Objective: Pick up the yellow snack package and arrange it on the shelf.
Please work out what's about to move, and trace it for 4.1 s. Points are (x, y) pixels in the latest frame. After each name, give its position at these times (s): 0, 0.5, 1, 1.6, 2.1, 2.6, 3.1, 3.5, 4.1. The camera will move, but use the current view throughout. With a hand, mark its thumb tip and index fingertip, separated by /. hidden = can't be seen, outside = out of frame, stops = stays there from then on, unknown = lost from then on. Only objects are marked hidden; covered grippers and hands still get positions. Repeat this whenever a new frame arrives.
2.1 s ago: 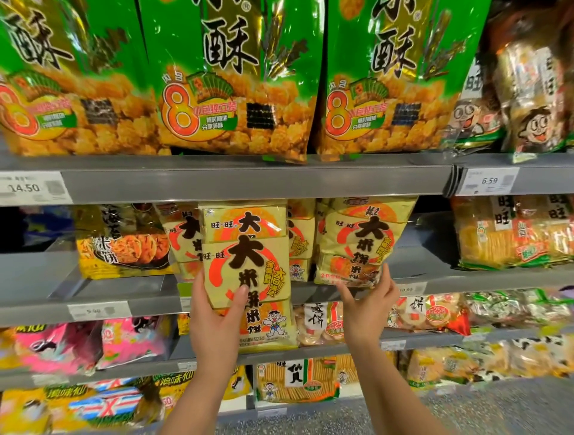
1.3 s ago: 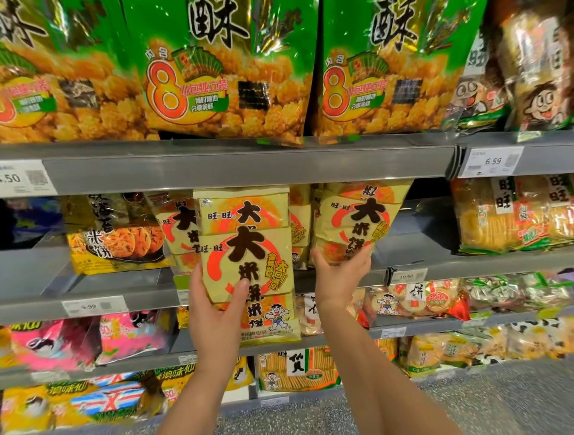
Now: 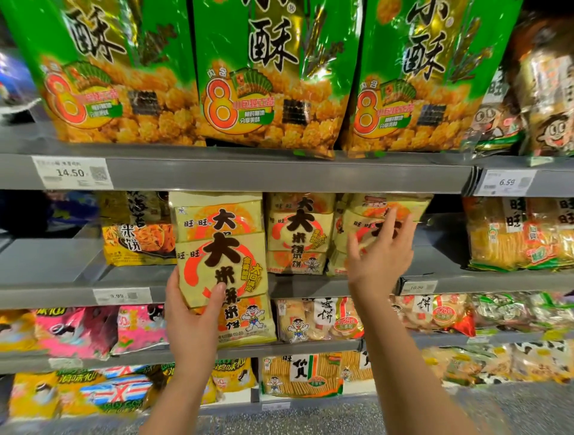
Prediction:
pale yellow rice cracker pack: (222, 267) (211, 265) (234, 230) (235, 227) (233, 231) stops
left hand: (222, 284)/(189, 266) (200, 278)/(170, 255) (218, 240)/(193, 213) (225, 254)/(184, 205) (220, 250)/(199, 201) (225, 259)/(202, 199) (221, 259)/(203, 203) (219, 257)/(203, 201) (219, 276)/(204, 216)
right hand: (350, 231)/(394, 207) (248, 296)/(273, 265) (213, 275)/(266, 230) (216, 264)/(265, 227) (242, 285)/(244, 281) (223, 278)/(234, 275) (224, 287)/(227, 268) (225, 282)/(219, 270) (222, 261)/(245, 222)

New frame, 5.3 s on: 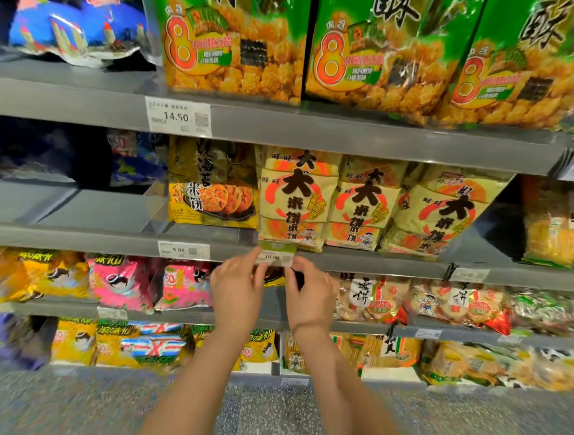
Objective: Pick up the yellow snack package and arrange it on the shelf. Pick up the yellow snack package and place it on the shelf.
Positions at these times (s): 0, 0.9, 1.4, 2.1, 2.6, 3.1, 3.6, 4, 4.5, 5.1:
yellow seaweed rice cracker bag: (274, 276) (254, 263) (259, 274) (239, 327) (154, 367) (188, 205) (193, 179) (200, 184) (200, 186) (205, 190)
left hand: (266, 264)/(260, 254) (244, 273)/(226, 270) (250, 274)/(237, 273) (222, 337)/(206, 335) (119, 402)/(112, 400) (160, 229)/(156, 225) (202, 215)/(147, 170) (208, 213)/(198, 168) (218, 199)/(215, 156) (203, 226)/(220, 176)
right hand: (291, 265)/(293, 257) (274, 272)/(281, 273) (286, 270)/(291, 272) (279, 324)/(277, 340) (218, 347)/(220, 356) (230, 234)/(260, 212) (205, 218)/(245, 183) (213, 242)/(230, 209) (205, 248)/(232, 213) (214, 251)/(231, 233)

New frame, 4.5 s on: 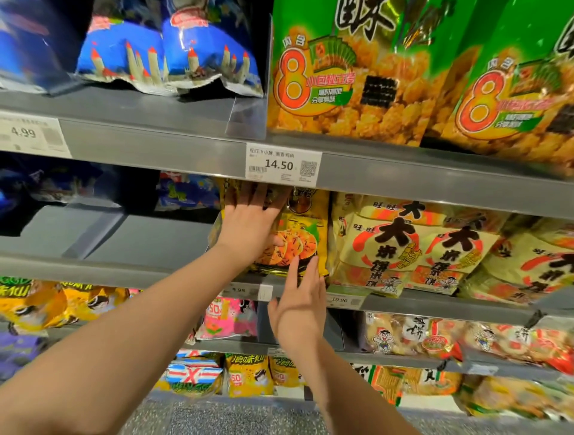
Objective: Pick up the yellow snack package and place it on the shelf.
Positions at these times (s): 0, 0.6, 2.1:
left hand: (287, 237)/(285, 189) (266, 265)/(289, 211) (294, 240)/(292, 190)
right hand: (272, 291)/(300, 252) (281, 295)/(296, 271) (280, 261)/(299, 213)

